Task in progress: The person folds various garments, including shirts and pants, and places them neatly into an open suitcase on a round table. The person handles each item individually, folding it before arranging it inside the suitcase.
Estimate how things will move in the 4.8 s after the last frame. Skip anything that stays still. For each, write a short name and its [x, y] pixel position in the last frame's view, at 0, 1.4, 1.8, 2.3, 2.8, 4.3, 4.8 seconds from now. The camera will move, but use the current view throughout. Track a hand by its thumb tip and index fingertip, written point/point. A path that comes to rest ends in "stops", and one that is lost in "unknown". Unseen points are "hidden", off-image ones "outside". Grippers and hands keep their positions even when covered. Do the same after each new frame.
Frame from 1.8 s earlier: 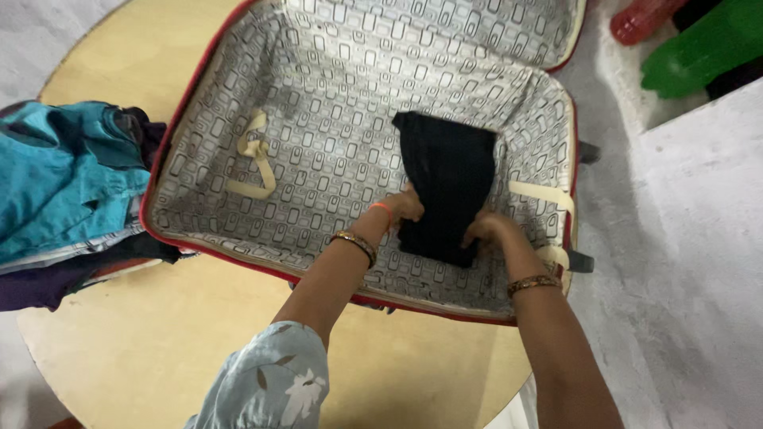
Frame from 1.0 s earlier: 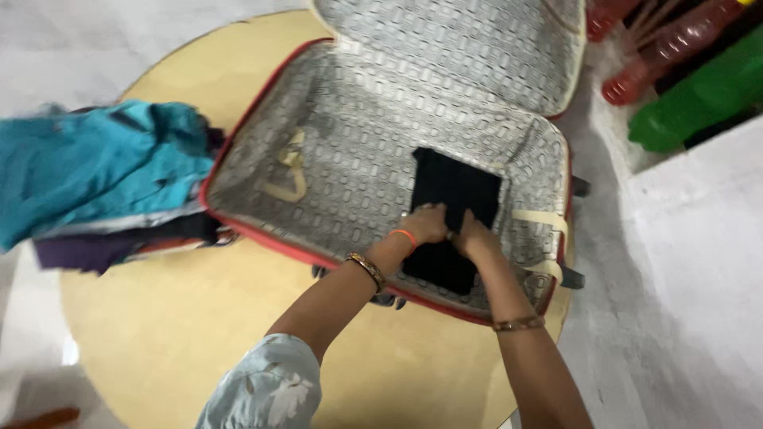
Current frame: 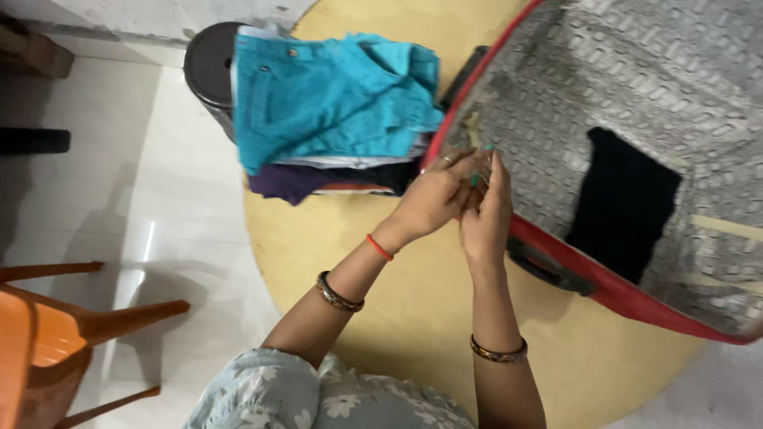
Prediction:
folded teal shirt: [334, 101] [356, 114] [350, 111] [353, 130] [360, 152] [603, 234] [590, 164]
left hand: [465, 192]/[483, 150] [320, 75]/[320, 46] [272, 70]/[255, 29] [294, 63]/[287, 89] [328, 131]/[350, 112] [595, 192]/[605, 162] [586, 113]/[562, 97]
right hand: [471, 188]/[494, 149] [334, 169]/[338, 171] [319, 146]/[322, 150] [333, 160]/[334, 153] [338, 171]/[381, 146] [658, 250]/[668, 200] [638, 158]/[624, 144]

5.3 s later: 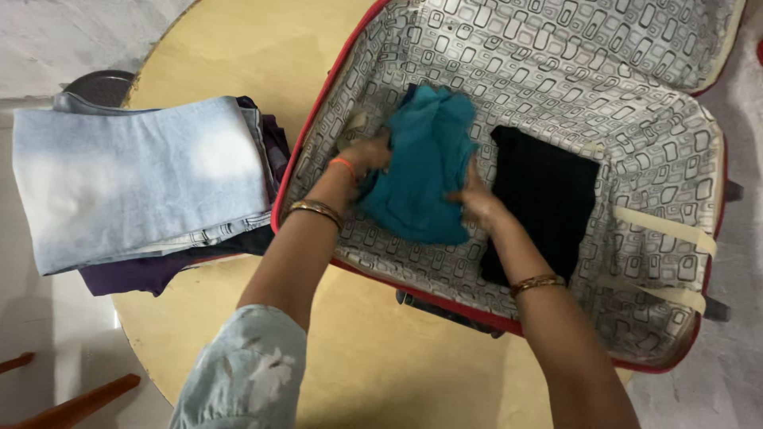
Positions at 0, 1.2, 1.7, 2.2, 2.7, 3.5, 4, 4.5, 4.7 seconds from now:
folded teal shirt: [423, 167] [421, 170] [421, 167] [382, 181] stops
folded light blue jeans: [143, 181] [143, 181] [143, 181] [143, 181] [143, 181] [199, 163] [187, 165] [179, 170] [174, 168]
left hand: [382, 167]/[388, 140] [407, 166]/[398, 156] [427, 168]/[439, 136] [394, 222]/[413, 179] [240, 223]/[255, 187] [204, 132]/[204, 107] [221, 128]/[217, 106] [191, 132]/[207, 106] [175, 118]/[188, 101]
right hand: [443, 198]/[472, 153] [449, 176]/[464, 128] [436, 163]/[446, 130] [413, 206]/[421, 167] [267, 231]/[280, 187] [265, 225]/[282, 211] [208, 222]/[258, 205] [187, 207]/[236, 200] [200, 204]/[232, 195]

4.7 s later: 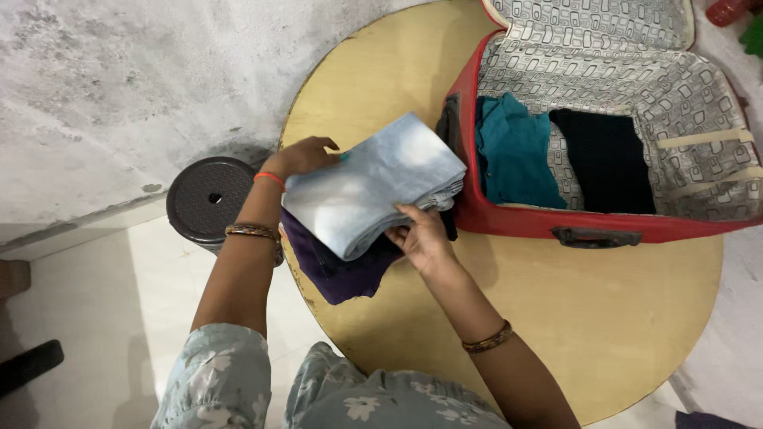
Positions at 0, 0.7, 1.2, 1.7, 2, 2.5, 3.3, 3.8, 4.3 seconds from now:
folded light blue jeans: [376, 186] [379, 186] [377, 216] [413, 199] [481, 197] [618, 199] [727, 139] [658, 127] [629, 155]
left hand: [342, 159]/[336, 148] [311, 134]/[326, 165] [330, 215]/[345, 174] [358, 223]/[360, 161] [424, 219]/[431, 155] [561, 213]/[571, 153] [673, 147]/[668, 103] [616, 149]/[623, 112] [595, 172]/[582, 141]
right hand: [402, 207]/[408, 200] [431, 195]/[424, 190] [409, 237]/[430, 208] [451, 232]/[474, 182] [518, 235]/[537, 184] [646, 228]/[652, 178] outside/[745, 122] [680, 143]/[693, 113] [654, 162]/[665, 142]

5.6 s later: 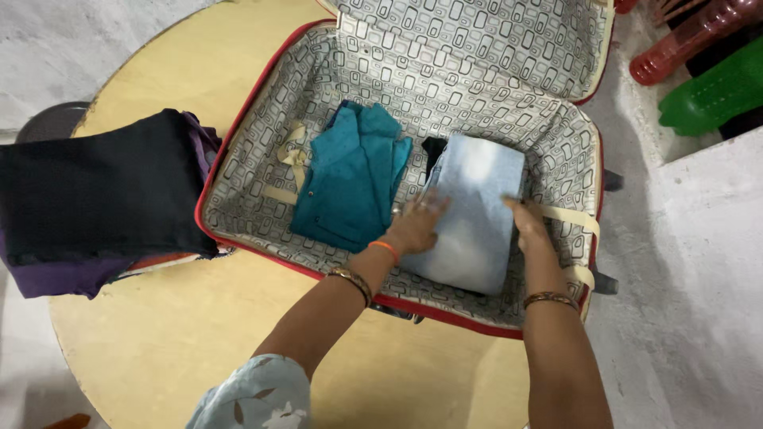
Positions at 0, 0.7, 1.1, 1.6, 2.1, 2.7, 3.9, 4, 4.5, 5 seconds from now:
folded black pants: [101, 191] [101, 191] [101, 191] [101, 191] [101, 191] [101, 191] [127, 198] [133, 198] [124, 201] [77, 206]
left hand: [430, 239]/[444, 202] [428, 282]/[459, 243] [425, 285]/[459, 245] [433, 254]/[457, 224] [429, 228]/[443, 202] [244, 284]/[253, 238] [56, 185]/[13, 155] [58, 177]/[30, 162] [29, 155]/[77, 160] outside
right hand: [503, 201]/[513, 202] [460, 215]/[487, 169] [446, 235]/[471, 182] [449, 226]/[470, 188] [439, 227]/[444, 200] [263, 273]/[270, 233] [122, 255]/[160, 259] [124, 254]/[163, 264] [88, 236]/[147, 242] [56, 256]/[138, 232]

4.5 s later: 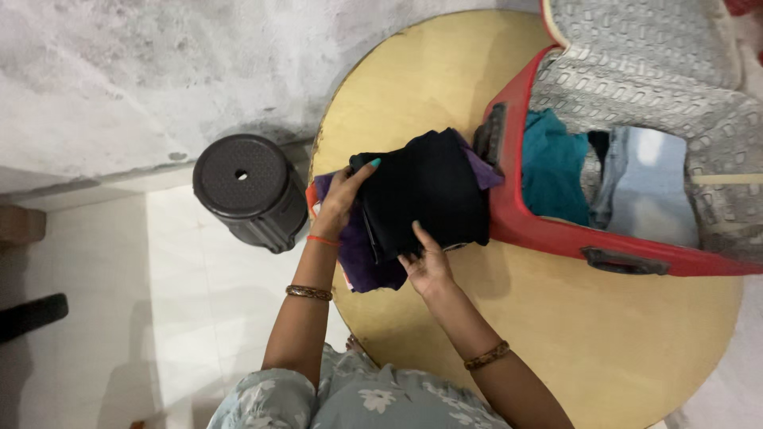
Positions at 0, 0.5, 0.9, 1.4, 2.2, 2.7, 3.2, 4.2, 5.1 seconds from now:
folded black pants: [423, 197] [415, 201] [447, 173] [578, 200] [755, 215] [706, 188] [673, 181] [678, 177] [669, 177]
left hand: [372, 165]/[371, 169] [333, 153]/[346, 183] [376, 153]/[370, 162] [538, 184]/[533, 160] outside/[737, 185] [683, 201]/[665, 164] [635, 203]/[628, 171] [658, 229]/[665, 176] [643, 232]/[635, 184]
right hand: [414, 226]/[417, 233] [412, 242]/[449, 219] [462, 228]/[501, 191] [600, 252]/[639, 215] outside [753, 210]/[760, 180] [708, 213]/[721, 175] [664, 234]/[692, 186] [663, 240]/[684, 193]

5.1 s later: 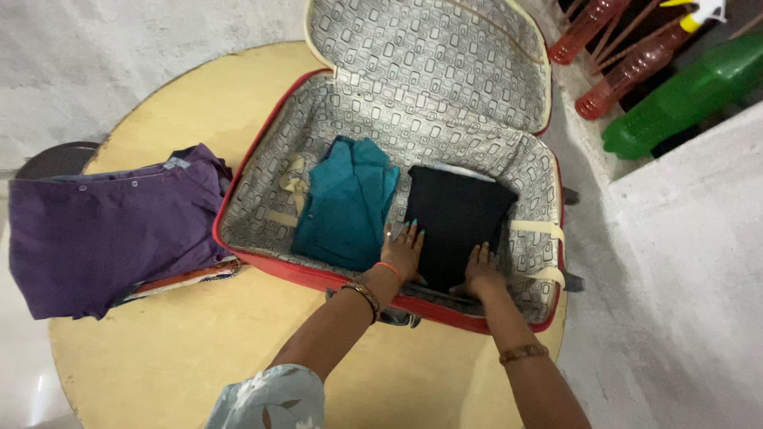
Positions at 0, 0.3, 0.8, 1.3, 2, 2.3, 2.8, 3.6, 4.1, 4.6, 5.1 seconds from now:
folded black pants: [458, 226] [455, 222] [453, 223] [425, 233] stops
folded purple shirt: [119, 234] [119, 234] [119, 234] [119, 234] [119, 234] [119, 234] [137, 246] [143, 253] [156, 252] [156, 250] [165, 250]
left hand: [422, 283]/[422, 231] [413, 262]/[419, 234] [408, 261]/[416, 237] [414, 262]/[429, 235] [178, 271]/[188, 239] [95, 264]/[111, 243] [90, 232]/[96, 209] [83, 220]/[82, 209] [86, 242]/[87, 225] [49, 215]/[45, 193] [101, 236]/[98, 222]
right hand: [452, 294]/[479, 245] [456, 287]/[482, 253] [456, 284]/[482, 253] [440, 258]/[452, 240] [207, 276]/[206, 242] [148, 275]/[151, 246] [158, 296]/[177, 284] [109, 295]/[143, 291] [129, 299]/[159, 298] [127, 296]/[140, 308] [130, 297]/[153, 303]

